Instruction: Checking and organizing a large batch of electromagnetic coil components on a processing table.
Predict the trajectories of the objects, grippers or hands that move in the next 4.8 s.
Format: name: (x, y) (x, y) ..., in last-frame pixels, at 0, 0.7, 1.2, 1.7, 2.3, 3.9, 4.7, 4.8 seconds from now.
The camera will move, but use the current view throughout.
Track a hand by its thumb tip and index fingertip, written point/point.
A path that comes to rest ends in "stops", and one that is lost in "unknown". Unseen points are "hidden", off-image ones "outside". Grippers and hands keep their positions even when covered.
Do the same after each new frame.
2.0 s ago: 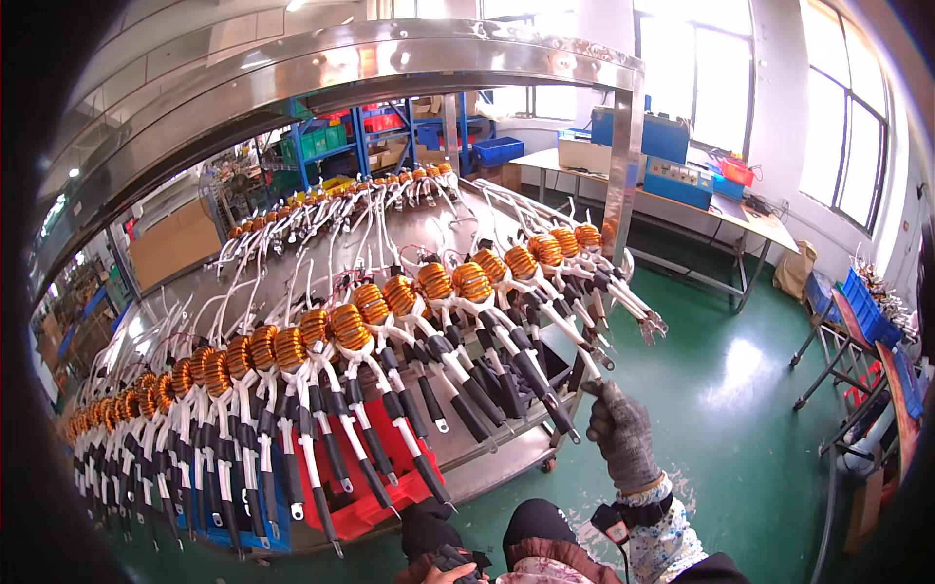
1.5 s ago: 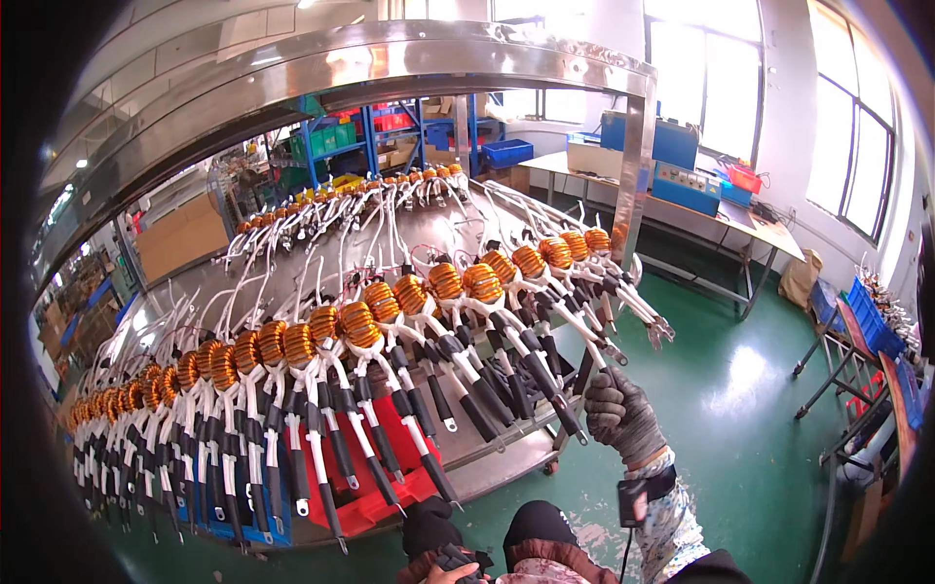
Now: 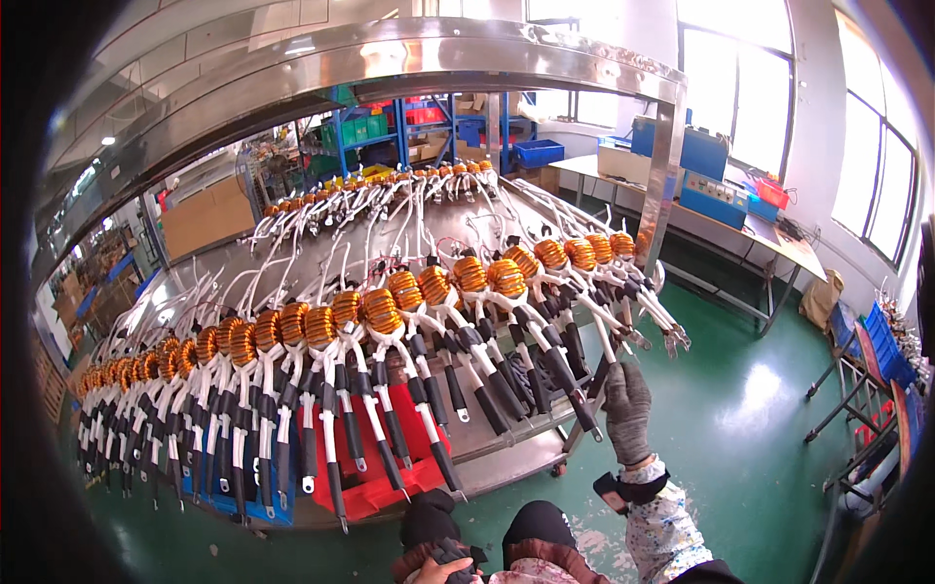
left hand: (460, 553)/(459, 569) (462, 555)/(469, 573) (464, 559)/(467, 566) (466, 560)/(472, 569) (468, 566)/(464, 583) (475, 559)/(470, 549) (470, 561)/(462, 560) (470, 563)/outside
right hand: (615, 366)/(602, 376) (613, 362)/(606, 370) (614, 381)/(597, 390) (616, 383)/(616, 393) (604, 372)/(615, 366) (585, 451)/(564, 452) (664, 389)/(642, 398) (660, 384)/(631, 401)

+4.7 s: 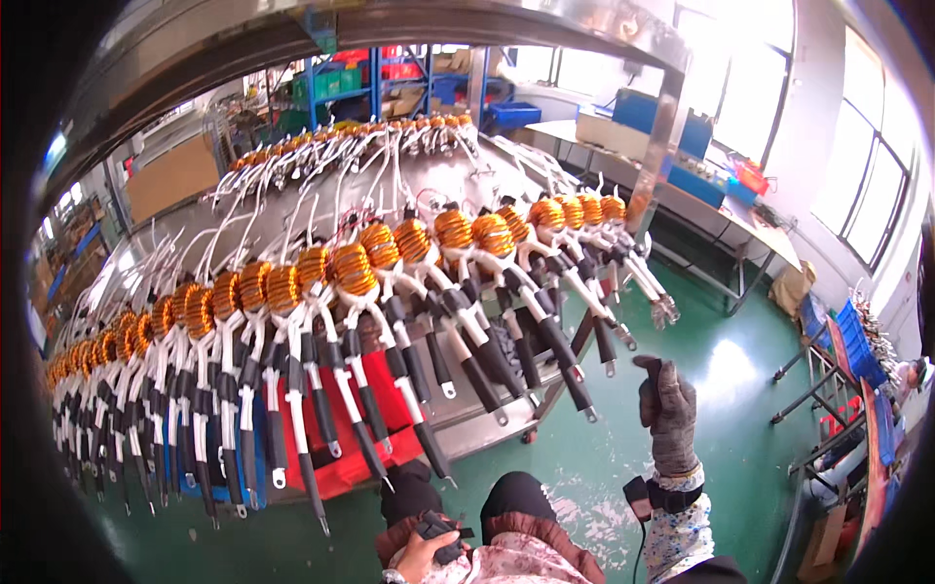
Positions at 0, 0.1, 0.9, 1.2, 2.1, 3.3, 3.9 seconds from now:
black heat-shrink sleeve: (647, 364) (632, 360) (621, 331) (607, 320) (604, 321) (605, 339) hidden
left hand: (452, 537)/(443, 536) (452, 540)/(445, 565) (443, 533)/(449, 541) (445, 533)/(447, 549) (449, 533)/(448, 522) (456, 534)/(462, 533) unknown
right hand: (661, 362)/(636, 370) (661, 357)/(626, 373) (611, 330)/(619, 328) (610, 310)/(598, 330) (632, 333)/(598, 356) (621, 336)/(616, 333) (587, 309)/(582, 302)

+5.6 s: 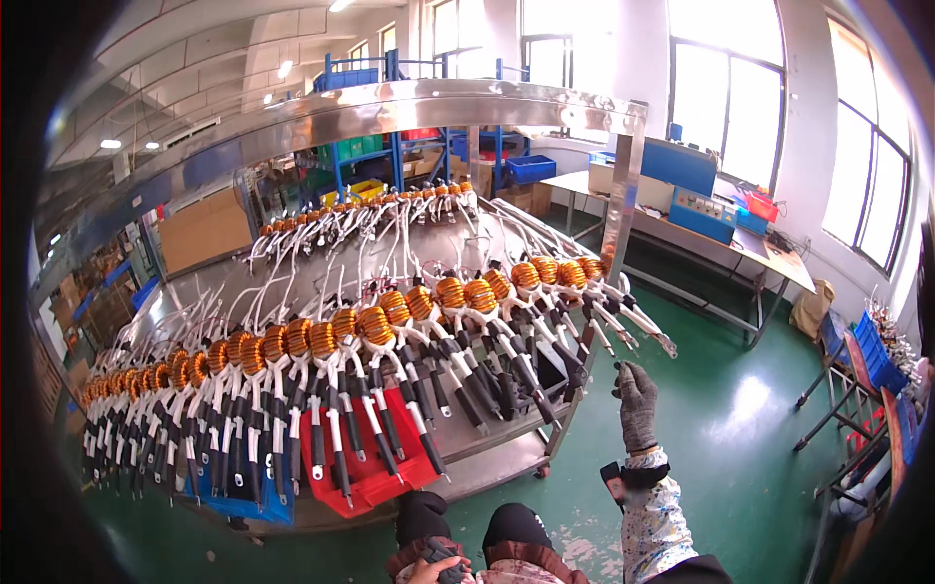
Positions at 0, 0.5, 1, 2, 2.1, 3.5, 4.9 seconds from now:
bunch of black heat-shrink sleeves: (444, 562) (460, 545) (436, 511) (471, 490) (471, 492) (482, 497) (485, 490)
black heat-shrink sleeve: (622, 368) (613, 373) (598, 373) (600, 359) stops
left hand: (460, 560)/(437, 579) (469, 560)/(473, 538) (443, 512)/(455, 509) (485, 494)/(489, 485) (487, 494)/(491, 484) (497, 499)/(499, 493) (498, 496)/(501, 496)
right hand: (623, 368)/(616, 367) (607, 375)/(608, 371) (611, 367)/(597, 377) (612, 364)/(595, 372) (613, 364)/(595, 373) (597, 402)/(589, 398) (564, 381)/(560, 370)

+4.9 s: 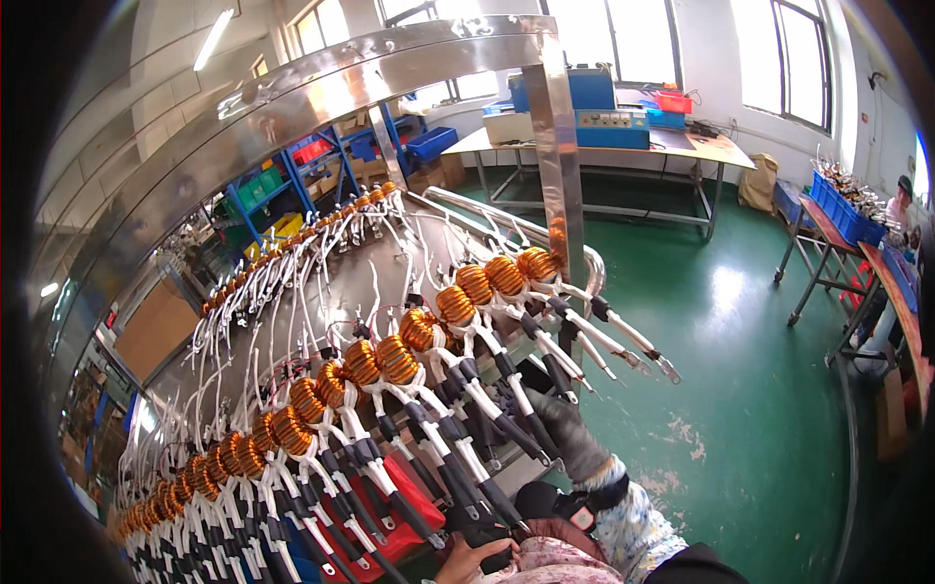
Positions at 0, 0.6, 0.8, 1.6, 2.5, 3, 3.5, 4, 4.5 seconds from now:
left hand: (504, 545)/(508, 543) (502, 543)/(506, 538) (510, 539)/(512, 536) (514, 543)/(514, 534) (492, 554)/(491, 550) (493, 553)/(491, 546) (496, 552)/(493, 543) (499, 549)/(496, 539) (513, 543)/(504, 524)
right hand: (529, 407)/(521, 392) (540, 386)/(527, 385) (542, 387)/(530, 389) (593, 425)/(586, 425) (614, 386)/(606, 391) (609, 365)/(602, 386) (614, 354)/(604, 376) (613, 354)/(607, 370) (508, 530)/(513, 517)

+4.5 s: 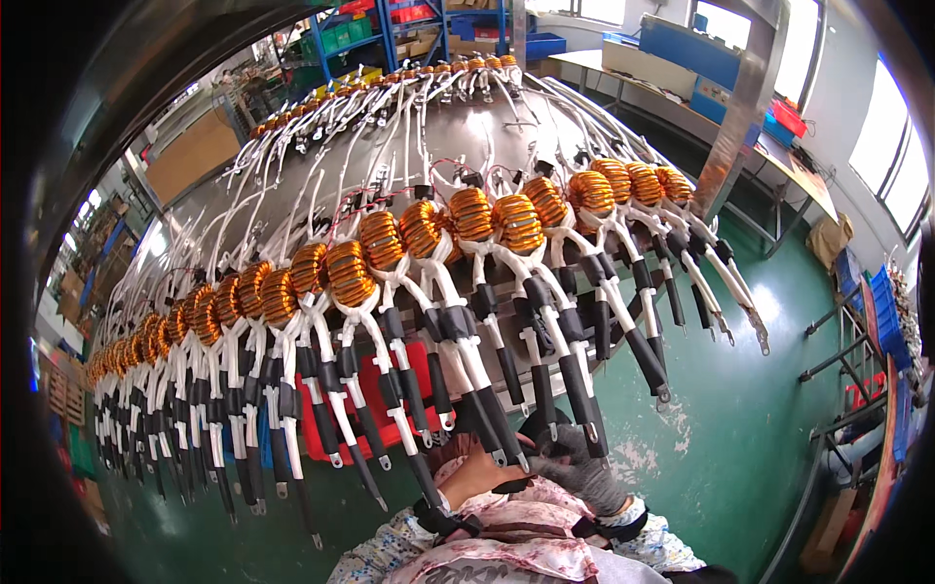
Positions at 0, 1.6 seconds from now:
bunch of black heat-shrink sleeves: (507, 470) (482, 478)
left hand: (531, 469)/(528, 446) (504, 493)/(495, 483)
right hand: (541, 456)/(549, 442) (754, 354)/(725, 355)

